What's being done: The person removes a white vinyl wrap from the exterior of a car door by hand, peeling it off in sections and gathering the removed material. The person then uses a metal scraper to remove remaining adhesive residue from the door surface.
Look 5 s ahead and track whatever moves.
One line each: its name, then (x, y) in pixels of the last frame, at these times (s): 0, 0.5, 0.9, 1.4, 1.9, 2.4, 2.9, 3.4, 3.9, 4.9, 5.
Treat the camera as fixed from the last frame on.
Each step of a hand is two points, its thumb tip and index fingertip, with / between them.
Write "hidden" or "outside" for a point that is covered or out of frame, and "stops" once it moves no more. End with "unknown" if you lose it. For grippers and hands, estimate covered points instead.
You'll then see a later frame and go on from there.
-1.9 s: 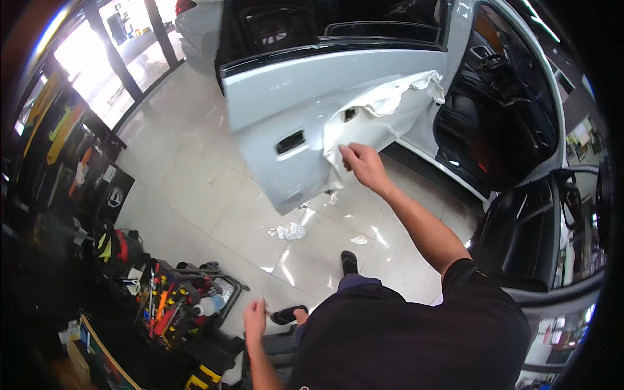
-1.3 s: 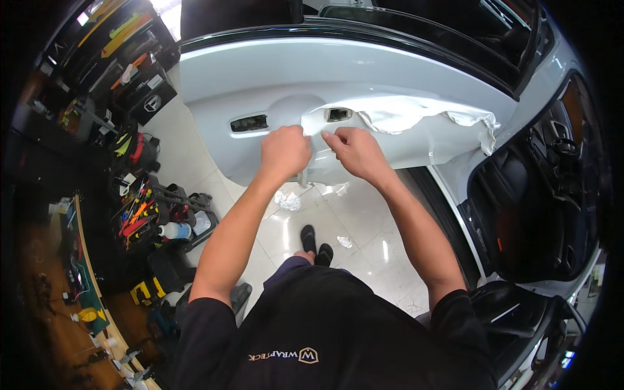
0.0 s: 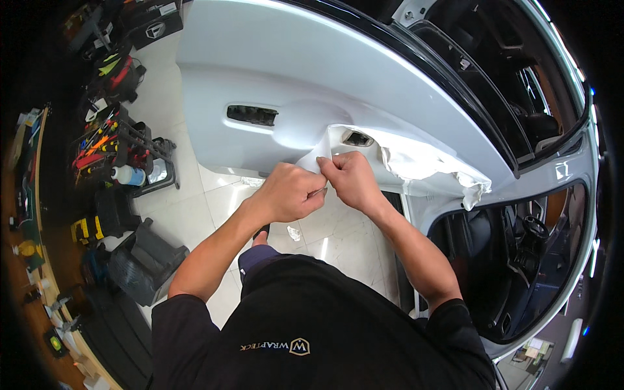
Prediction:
white vinyl wrap sheet: (390, 156) (387, 154) (390, 153) (392, 159) (396, 157) (400, 160) (401, 159) (403, 154) (391, 177) (430, 169) (430, 170)
left hand: (319, 195)/(306, 195) (314, 192)/(303, 190) (326, 141)/(301, 148) (319, 161)/(300, 165) (316, 165)/(303, 166) (318, 172)/(305, 176) (319, 174)/(307, 165) (344, 126)/(335, 126) (359, 136)/(343, 136) (347, 180)/(333, 176) (346, 181)/(332, 177)
right hand: (321, 161)/(335, 180) (324, 167)/(335, 184) (309, 163)/(317, 178) (304, 184)/(312, 190) (324, 135)/(335, 157) (337, 154)/(341, 173) (335, 160)/(334, 177) (329, 153)/(329, 162) (373, 128)/(381, 116) (375, 172)/(381, 173) (374, 172)/(380, 173)

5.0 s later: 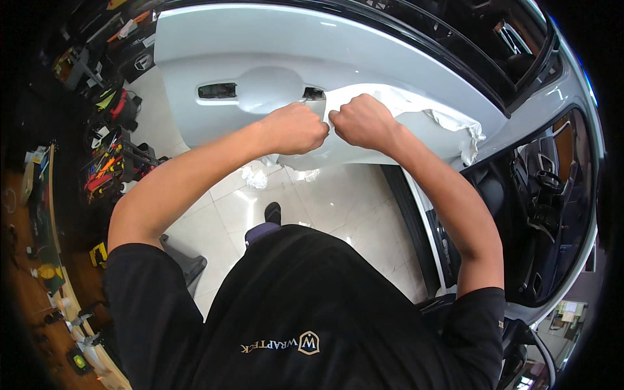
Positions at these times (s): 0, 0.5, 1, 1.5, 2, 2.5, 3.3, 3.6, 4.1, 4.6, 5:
white vinyl wrap sheet: (400, 109) (376, 109) (360, 112) (339, 118) (346, 122) (343, 118) (347, 121) (352, 120) (360, 121) (368, 125) (373, 124)
small white vinyl scrap: hidden (320, 178) (343, 216) hidden hidden hidden hidden hidden hidden hidden hidden
left hand: (318, 135)/(304, 134) (303, 198)/(291, 195) (320, 217)/(310, 211) (257, 185)/(255, 200) (253, 142)/(269, 144) (259, 147)/(275, 155) (278, 154)/(294, 161) (287, 156)/(303, 163) (301, 161)/(316, 168) unknown
right hand: (344, 123)/(351, 123) (326, 192)/(339, 188) (268, 129)/(287, 144) (281, 138)/(300, 153) (272, 136)/(284, 149) (276, 135)/(284, 151) (296, 136)/(310, 148) (305, 138)/(318, 149) (318, 140)/(331, 149) (329, 143)/(345, 150) (339, 147)/(349, 154)

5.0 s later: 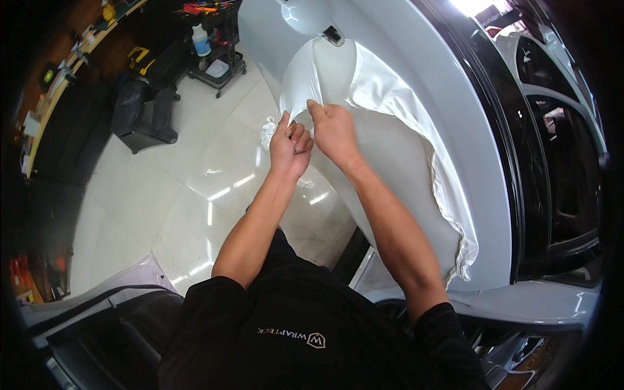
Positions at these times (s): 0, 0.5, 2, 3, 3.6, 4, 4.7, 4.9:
white vinyl wrap sheet: (359, 112) (376, 101) (360, 102) (371, 107) (370, 116) (367, 118) (368, 115) (373, 118)
left hand: (286, 112)/(289, 131) (269, 94)/(263, 109) (298, 108)/(299, 91) (308, 131)/(311, 124) (322, 63)/(301, 71) (299, 70)/(294, 71) (316, 93)/(300, 90) (322, 101)/(306, 101)
right hand: (311, 102)/(316, 126) (311, 83)/(306, 69) (301, 90)/(297, 88) (318, 116)/(315, 112) (298, 112)/(296, 110) (295, 119)/(293, 117) (305, 135)/(299, 130) (306, 146)/(298, 138)

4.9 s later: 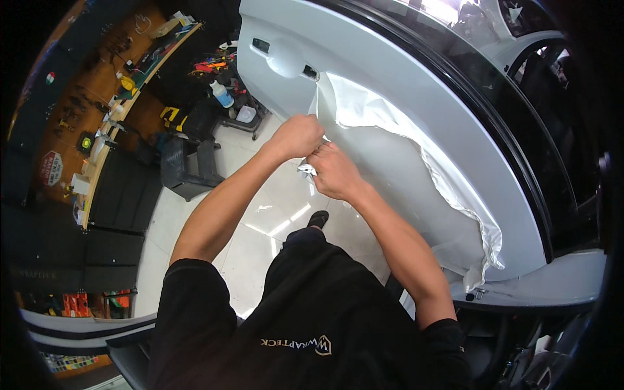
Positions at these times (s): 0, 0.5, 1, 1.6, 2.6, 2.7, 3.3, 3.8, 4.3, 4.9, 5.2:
left hand: (320, 131)/(308, 134) (329, 99)/(308, 115) (343, 77)/(347, 90) (342, 94)/(339, 105) (329, 74)/(339, 81) (328, 77)/(339, 82) (327, 85)/(340, 97) (328, 68)/(328, 86) (322, 85)/(322, 92) (324, 99)/(325, 107) (316, 106)/(314, 110)
right hand: (317, 172)/(309, 167) (318, 163)/(313, 157) (315, 160)/(311, 154) (316, 165)/(318, 162) (318, 158)/(315, 151) (316, 158)/(314, 151) (315, 163)/(316, 156) (318, 159)/(314, 152) (315, 159)/(312, 153) (312, 164)/(311, 149) (321, 165)/(315, 155)

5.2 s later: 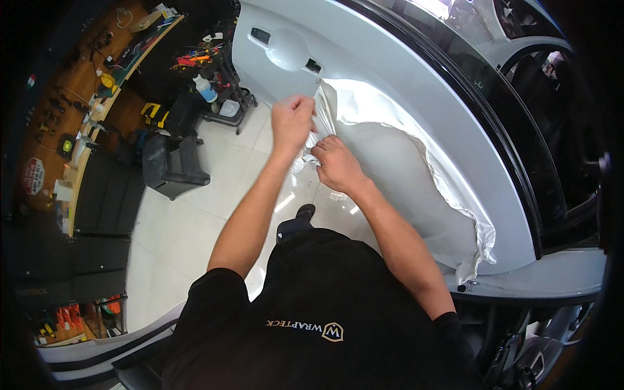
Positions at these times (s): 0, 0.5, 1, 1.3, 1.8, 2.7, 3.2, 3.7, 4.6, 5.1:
white vinyl wrap sheet: (366, 127) (371, 127) (375, 131) (374, 128) (364, 130) (345, 126) (332, 125) (326, 129) (342, 129) (325, 136)
left hand: (317, 106)/(314, 110) (319, 86)/(314, 84) (318, 100)/(315, 98) (319, 108)/(316, 106) (300, 97)/(306, 118) (317, 124)/(320, 111) (310, 126)/(318, 115) (312, 129)/(316, 117) (313, 129)/(317, 122) (316, 135)/(320, 126)
right hand: (319, 165)/(313, 155) (315, 159)/(310, 151) (317, 169)/(311, 161) (321, 171)/(314, 163) (316, 171)/(311, 160) (343, 126)/(320, 101) (344, 100)/(331, 93) (346, 98)/(327, 96) (351, 165)/(329, 147) (323, 125)/(313, 119)

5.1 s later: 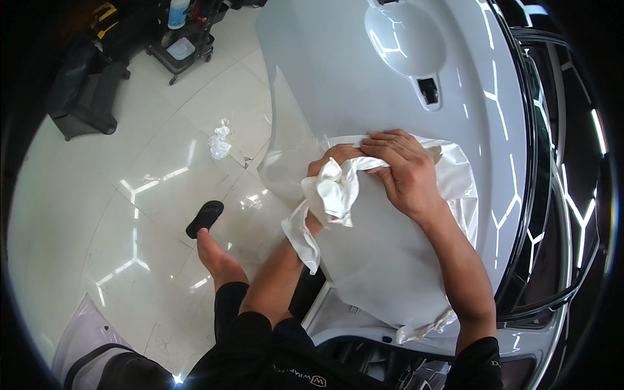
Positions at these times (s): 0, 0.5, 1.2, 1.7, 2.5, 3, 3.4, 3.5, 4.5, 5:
white vinyl wrap sheet: (371, 180) (370, 192) (368, 210) (372, 220) (382, 214) (378, 193) (379, 198) (374, 198) (370, 195) (370, 194)
left hand: (353, 169)/(366, 160) (352, 190)/(361, 167) (375, 218)/(370, 203) (377, 237)/(375, 222) (379, 233)/(386, 213) (319, 194)/(330, 199) (352, 194)/(356, 202) (349, 197)/(349, 204) (335, 183)/(342, 187) (335, 174)/(341, 188)
right hand: (377, 164)/(370, 148) (374, 166)/(379, 169) (377, 198)/(381, 201) (377, 214)/(381, 216) (376, 219)/(378, 203) (397, 223)/(387, 217) (394, 223)/(387, 225) (392, 221)/(386, 224) (395, 218)/(387, 232) (395, 215)/(385, 230)

